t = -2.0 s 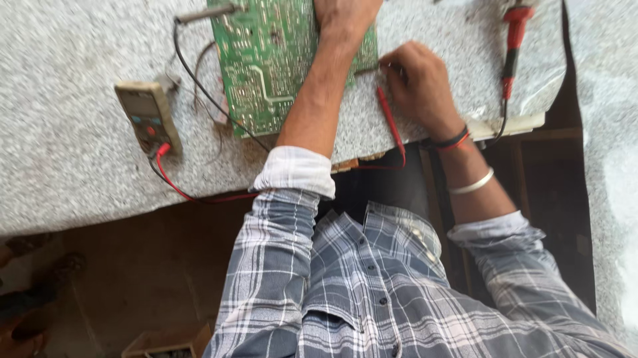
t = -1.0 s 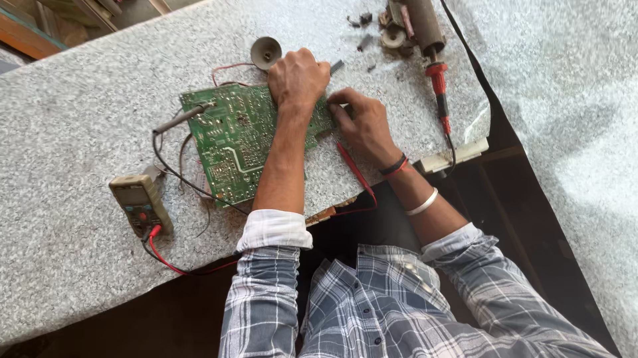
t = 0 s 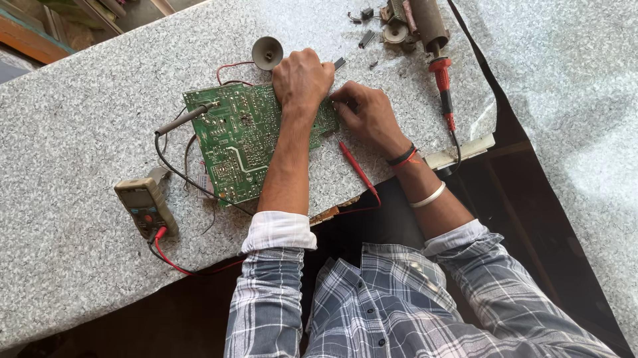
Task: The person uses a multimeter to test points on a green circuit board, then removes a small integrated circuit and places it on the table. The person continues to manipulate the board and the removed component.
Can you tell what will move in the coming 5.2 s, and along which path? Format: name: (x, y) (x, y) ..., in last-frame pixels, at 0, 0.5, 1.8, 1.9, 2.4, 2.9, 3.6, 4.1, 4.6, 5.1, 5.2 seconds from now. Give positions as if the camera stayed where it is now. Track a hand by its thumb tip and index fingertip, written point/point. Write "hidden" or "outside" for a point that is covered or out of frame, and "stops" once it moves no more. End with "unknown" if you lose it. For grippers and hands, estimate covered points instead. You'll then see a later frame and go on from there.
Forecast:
left hand: (318, 63)/(308, 77) (321, 61)/(311, 74) (328, 59)/(313, 59) (327, 60)/(313, 61) (325, 63)/(311, 66) stops
right hand: (336, 107)/(334, 98) (337, 110)/(336, 103) (340, 85)/(343, 80) (340, 89)/(343, 85) (337, 95)/(337, 87) (336, 95)/(337, 88) (335, 96)/(335, 90) (334, 102)/(335, 99) stops

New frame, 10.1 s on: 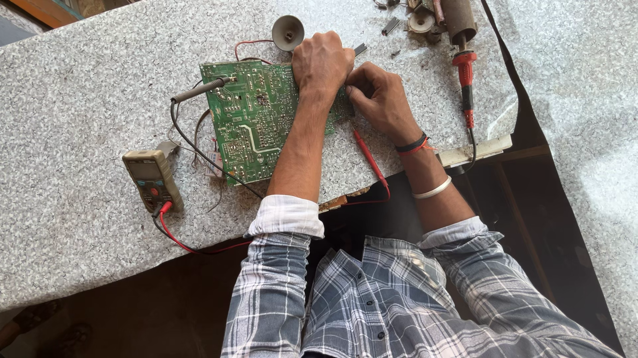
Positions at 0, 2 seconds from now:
right hand: (351, 90)/(349, 86) (366, 89)/(369, 88)

